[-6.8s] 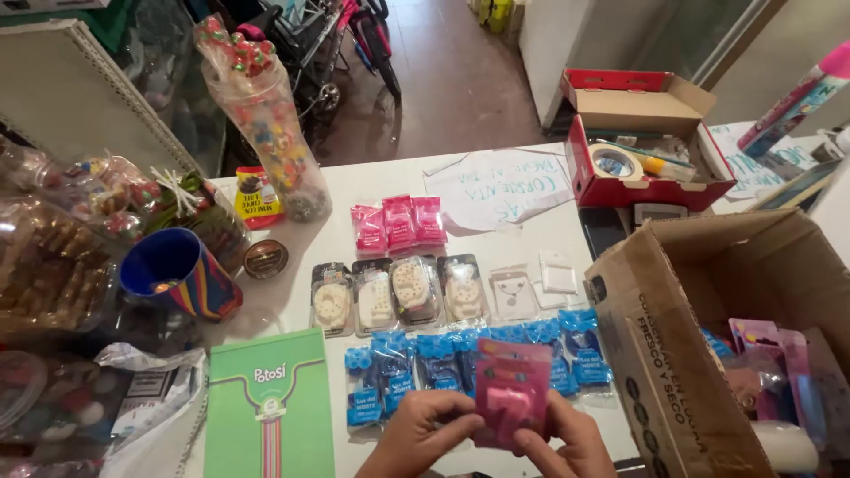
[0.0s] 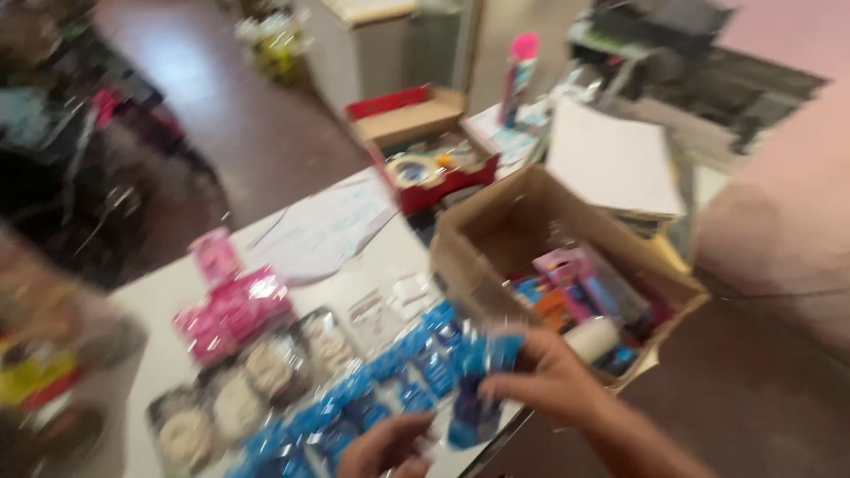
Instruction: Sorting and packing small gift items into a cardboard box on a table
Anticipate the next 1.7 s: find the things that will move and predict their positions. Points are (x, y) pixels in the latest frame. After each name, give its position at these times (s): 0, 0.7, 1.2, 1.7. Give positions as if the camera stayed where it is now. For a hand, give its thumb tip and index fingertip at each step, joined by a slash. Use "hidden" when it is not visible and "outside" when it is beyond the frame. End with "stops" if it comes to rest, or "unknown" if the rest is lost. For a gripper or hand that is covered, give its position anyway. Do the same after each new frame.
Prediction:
blue number candle packet: (478, 385) outside (445, 449) (424, 356)
left hand: (427, 462)/(433, 416) outside (448, 470)/(438, 454) (430, 365)/(382, 316)
right hand: (484, 388)/(479, 361) (474, 465)/(466, 461) (481, 418)/(463, 408) (454, 409)/(449, 385)

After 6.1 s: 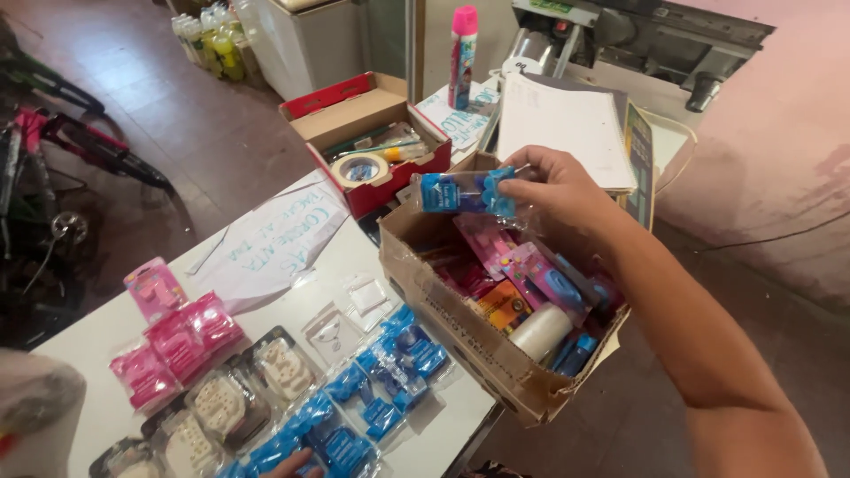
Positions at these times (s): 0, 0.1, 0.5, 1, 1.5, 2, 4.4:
blue number candle packet: (467, 193) (463, 209) outside outside outside outside outside
right hand: (499, 189)/(499, 174) (502, 201)/(497, 190) (455, 438)/(432, 436) (426, 436)/(399, 432) (364, 463)/(339, 458) outside/(298, 456) (623, 246)/(632, 243)

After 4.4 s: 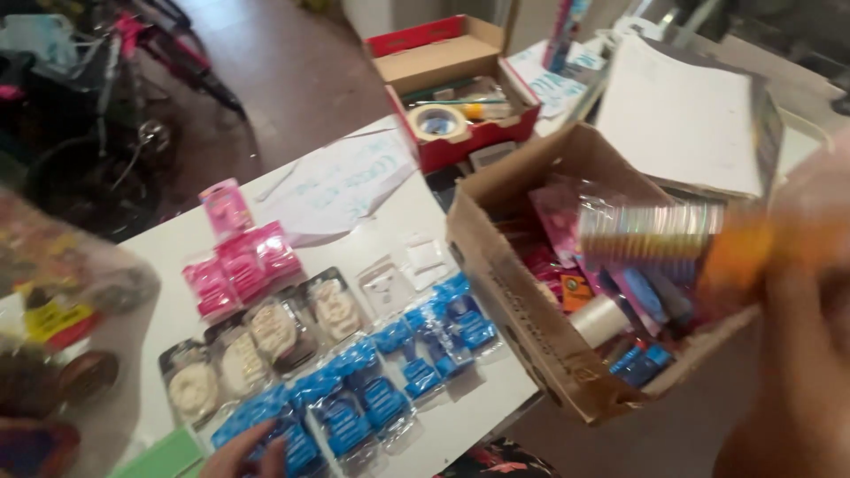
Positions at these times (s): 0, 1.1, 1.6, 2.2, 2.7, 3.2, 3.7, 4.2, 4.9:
orange pack of multicolored candles: (671, 242) (378, 208) (404, 208) (394, 214) stops
blue number candle packet: hidden hidden hidden hidden (589, 235) (482, 403) (407, 402) (418, 397) (412, 412)
left hand: (278, 435)/(267, 420) (369, 205)/(361, 215) (398, 210)/(395, 185) (333, 324)/(330, 299) (426, 353)/(417, 314) (460, 407)/(462, 379) (372, 400)/(389, 388) (380, 418)/(379, 393) (366, 399)/(372, 381)
right hand: (755, 260)/(768, 259) (644, 351)/(631, 344) (630, 367)/(634, 338) (546, 303)/(528, 296) (623, 234)/(604, 239) (517, 435)/(503, 393) (448, 459)/(422, 437) (456, 399)/(451, 361) (438, 455)/(424, 413)

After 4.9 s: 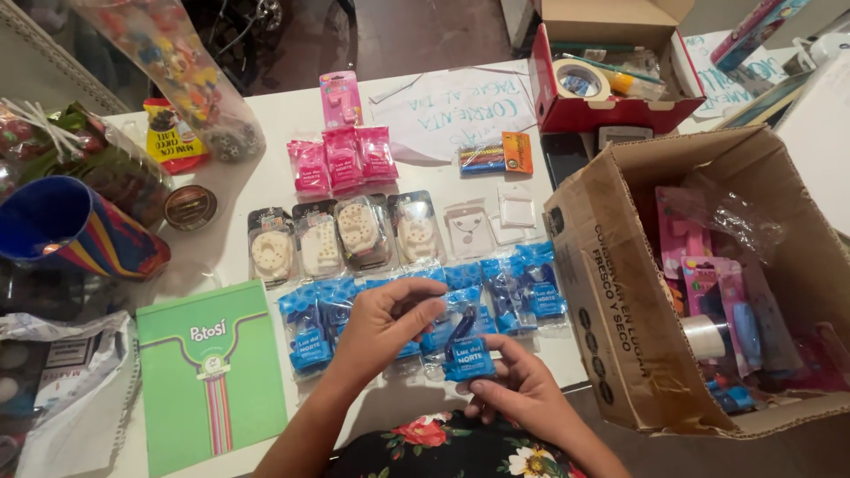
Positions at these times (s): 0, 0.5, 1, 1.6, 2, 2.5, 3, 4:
blue number candle packet: (464, 340) (463, 339) (272, 276) (225, 356) (261, 350) (272, 359) stops
green Potosí notebook: (212, 374) (212, 374) (212, 374) (212, 374) (212, 374) (212, 374) (218, 369) outside
left hand: (441, 307)/(447, 294) (443, 314)/(447, 292) (194, 256)/(210, 255) (185, 304)/(198, 316) (235, 306)/(245, 313) (225, 321)/(228, 316) (207, 382)/(133, 391) outside
right hand: (475, 386)/(471, 345) (475, 385)/(471, 347) (477, 391)/(463, 360) (473, 387)/(458, 360) (474, 385)/(458, 359) (474, 384)/(456, 359) (461, 387)/(447, 361) (462, 384)/(448, 358)

